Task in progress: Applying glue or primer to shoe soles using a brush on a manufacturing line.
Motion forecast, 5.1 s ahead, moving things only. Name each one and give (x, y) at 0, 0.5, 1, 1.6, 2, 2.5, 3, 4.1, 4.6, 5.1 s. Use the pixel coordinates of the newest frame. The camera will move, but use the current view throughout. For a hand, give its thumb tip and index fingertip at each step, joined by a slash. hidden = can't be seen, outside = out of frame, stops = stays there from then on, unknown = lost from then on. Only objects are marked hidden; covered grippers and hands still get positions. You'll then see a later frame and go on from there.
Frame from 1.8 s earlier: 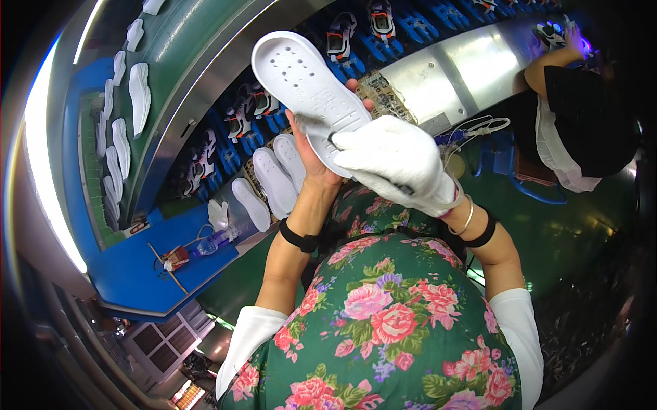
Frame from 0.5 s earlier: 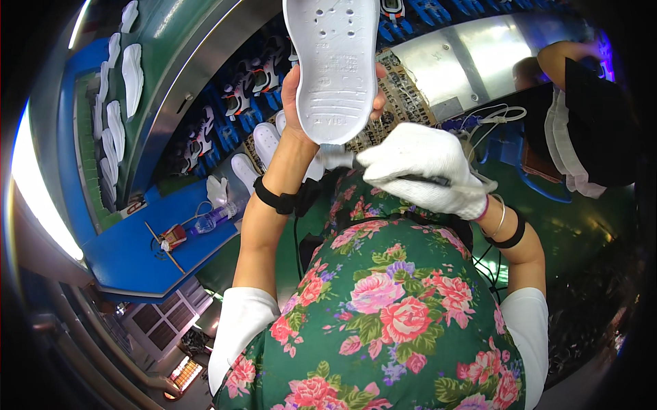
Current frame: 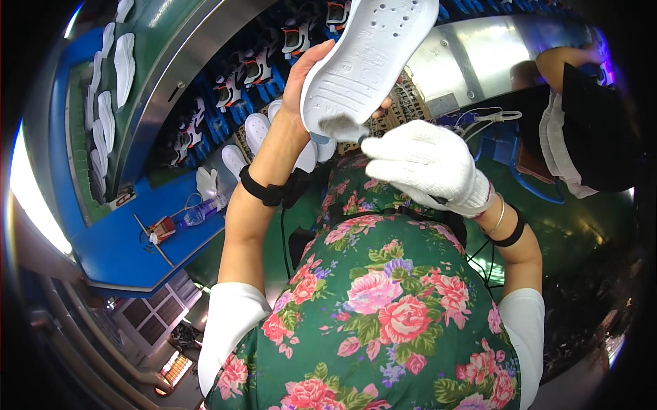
black-handled glue brush: (382, 152) (406, 97) (428, 53) (429, 100) (440, 98) (464, 58) (410, 39) (400, 117) (398, 131) (428, 160)
white shoe sole: (364, 56) (367, 42) (201, 50) (132, 39) stops
white shoe sole: hidden hidden hidden hidden hidden (295, 18) (355, 61) (356, 59) (348, 44) (358, 40)
left hand: (321, 39)/(386, 44) (323, 35)/(382, 34) (141, 104)/(215, 20) unknown
right hand: (391, 170)/(381, 163) (410, 107)/(404, 95) (436, 67)/(431, 47) (432, 103)/(428, 90) (450, 101)/(448, 89) (482, 72)/(482, 51) (415, 54)/(416, 36) (405, 122)/(395, 106) (400, 151)/(391, 137) (410, 170)/(405, 159)

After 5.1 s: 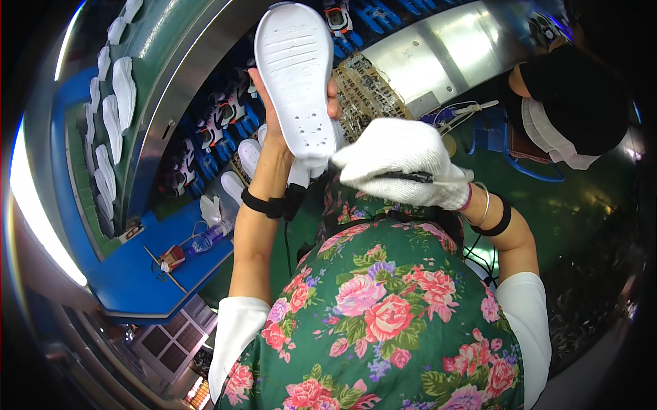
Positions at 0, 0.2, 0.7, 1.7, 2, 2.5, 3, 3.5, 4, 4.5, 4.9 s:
black-handled glue brush: (375, 172) (343, 163) (374, 153) (362, 68) (344, 83) (369, 110) (362, 98) (402, 121) (381, 125) (406, 119) (418, 118)
white shoe sole: (298, 84) (321, 84) (341, 75) (329, 88) (345, 95) (317, 70) (301, 51) (319, 39) (347, 39) (352, 38) (359, 39)
left hand: (241, 76)/(324, 58) (262, 62)/(347, 61) (297, 30)/(366, 50) (282, 96)/(345, 65) (310, 103)/(356, 80) (278, 81)/(335, 41) (262, 66)/(333, 24) (260, 53)/(331, 11) (286, 27)/(368, 11) (291, 24)/(373, 7) (298, 24)/(388, 14)
right hand: (361, 184)/(353, 175) (354, 189)/(343, 182) (371, 164)/(361, 158) (365, 87)/(358, 63) (363, 118)/(340, 98) (376, 118)/(366, 106) (376, 127)/(366, 116) (395, 132)/(389, 119) (400, 149)/(388, 140) (409, 126)/(405, 113) (424, 131)/(426, 119)

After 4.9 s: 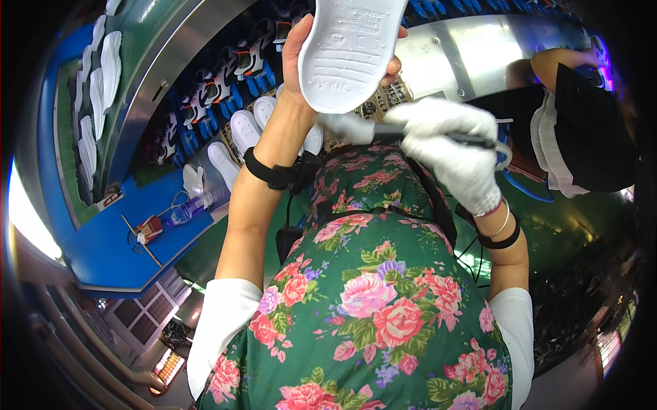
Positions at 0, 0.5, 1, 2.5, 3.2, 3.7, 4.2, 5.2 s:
black-handled glue brush: (400, 132) (409, 123) (449, 41) (408, 103) (413, 105) (441, 112) (431, 41) (390, 39)
white shoe sole: (352, 39) (364, 43) (384, 56) (114, 23) stops
white shoe sole: hidden hidden hidden hidden hidden outside (330, 25) (381, 57)
left hand: (288, 15)/(390, 14) (315, 17)/(396, 15) (341, 37)/(397, 36) (124, 64)/(127, 52) outside outside (325, 49)/(325, 32) (320, 55)/(394, 39)
right hand: (405, 147)/(409, 135) (424, 130)/(421, 112) (447, 67)/(439, 44) (414, 103)/(411, 92) (415, 104)/(413, 93) (446, 114)/(444, 103) (452, 55)/(446, 27) (404, 86)/(384, 57)

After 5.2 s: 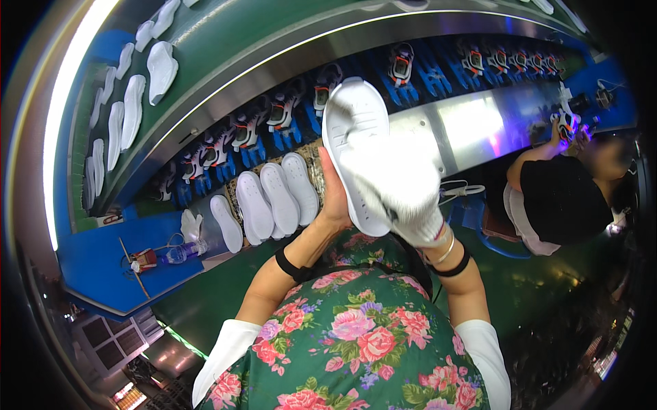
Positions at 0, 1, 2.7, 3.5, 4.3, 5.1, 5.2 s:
black-handled glue brush: (361, 149) (354, 190) (404, 187) (419, 183) (414, 146) (419, 195) (425, 172)
white shoe sole: (357, 156) (340, 151) (363, 148) (378, 158) (386, 142) (376, 114) (378, 114)
left hand: (315, 148)/(371, 135) (294, 145)/(353, 134) (333, 126)/(378, 136) (337, 163)/(379, 152) (352, 139)/(398, 136) (334, 109)/(397, 105) (335, 107)/(400, 100)
right hand: (368, 181)/(355, 164) (364, 204)/(357, 194) (395, 199)/(393, 188) (417, 190)/(420, 181) (418, 184)/(416, 163) (414, 206)/(412, 193) (422, 190)/(423, 178)

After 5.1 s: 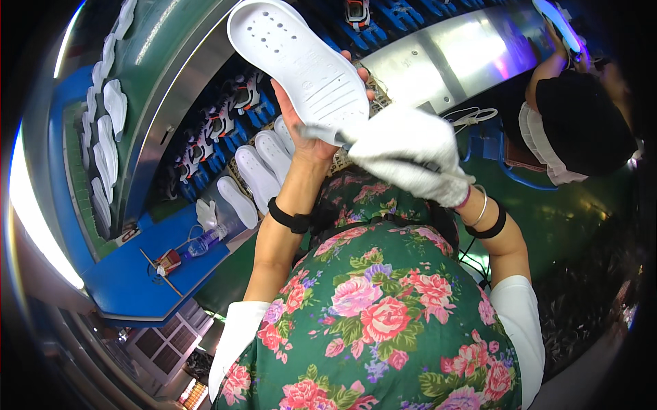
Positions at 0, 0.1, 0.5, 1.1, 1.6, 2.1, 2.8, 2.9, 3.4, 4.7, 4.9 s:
black-handled glue brush: (370, 149) (372, 120) (368, 147) (401, 135) (392, 157) (409, 143) (399, 130) (390, 158) (458, 127) (424, 98) (420, 103)
white shoe sole: (303, 72) (302, 71) (314, 64) (348, 67) (362, 63) (350, 56) (365, 68) (364, 60) (351, 58) (133, 78) (118, 68)
left hand: (268, 79)/(336, 51) (266, 78)/(336, 45) (263, 76)/(341, 45) (280, 62)/(364, 46) (313, 50)/(379, 46) (307, 55)/(370, 41) (322, 63)/(375, 55) (317, 59)/(379, 50) (306, 47)/(370, 34) (110, 102)/(132, 47) (129, 114)/(153, 64)
right hand: (368, 162)/(357, 149) (376, 140)/(369, 128) (377, 165)/(365, 160) (402, 145)/(399, 136) (395, 166)/(392, 159) (417, 145)/(407, 138) (408, 143)/(398, 134) (399, 174)/(391, 168) (474, 128)/(469, 110) (444, 100)/(438, 87) (435, 103)/(430, 91)

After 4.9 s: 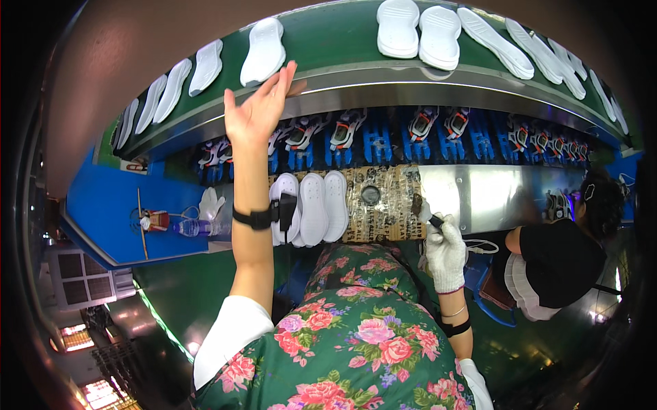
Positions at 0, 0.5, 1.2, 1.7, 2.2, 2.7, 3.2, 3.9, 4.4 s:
black-handled glue brush: (435, 220) (438, 224) (449, 247) (456, 238) (457, 212) (462, 201) (445, 201) (422, 230) (434, 231)
white shoe sole: (397, 28) (397, 28) (511, 58) (454, 36) (414, 209) (428, 211) (432, 219) (416, 204) (416, 192)
left hand: (234, 84)/(282, 66) (337, 54)/(332, 41) (506, 68)/(499, 48) (408, 42)/(403, 23) (383, 205)/(407, 204) (383, 179)/(427, 179) (377, 186)/(434, 198) (368, 174)/(419, 179) (360, 160)/(416, 177)
right hand: (446, 226)/(446, 216) (447, 229)/(447, 221) (457, 254)/(460, 249) (460, 243)/(463, 236) (458, 226)/(460, 210) (457, 217)/(464, 199) (438, 220)/(440, 208) (420, 243)/(419, 233) (430, 249)/(434, 240)

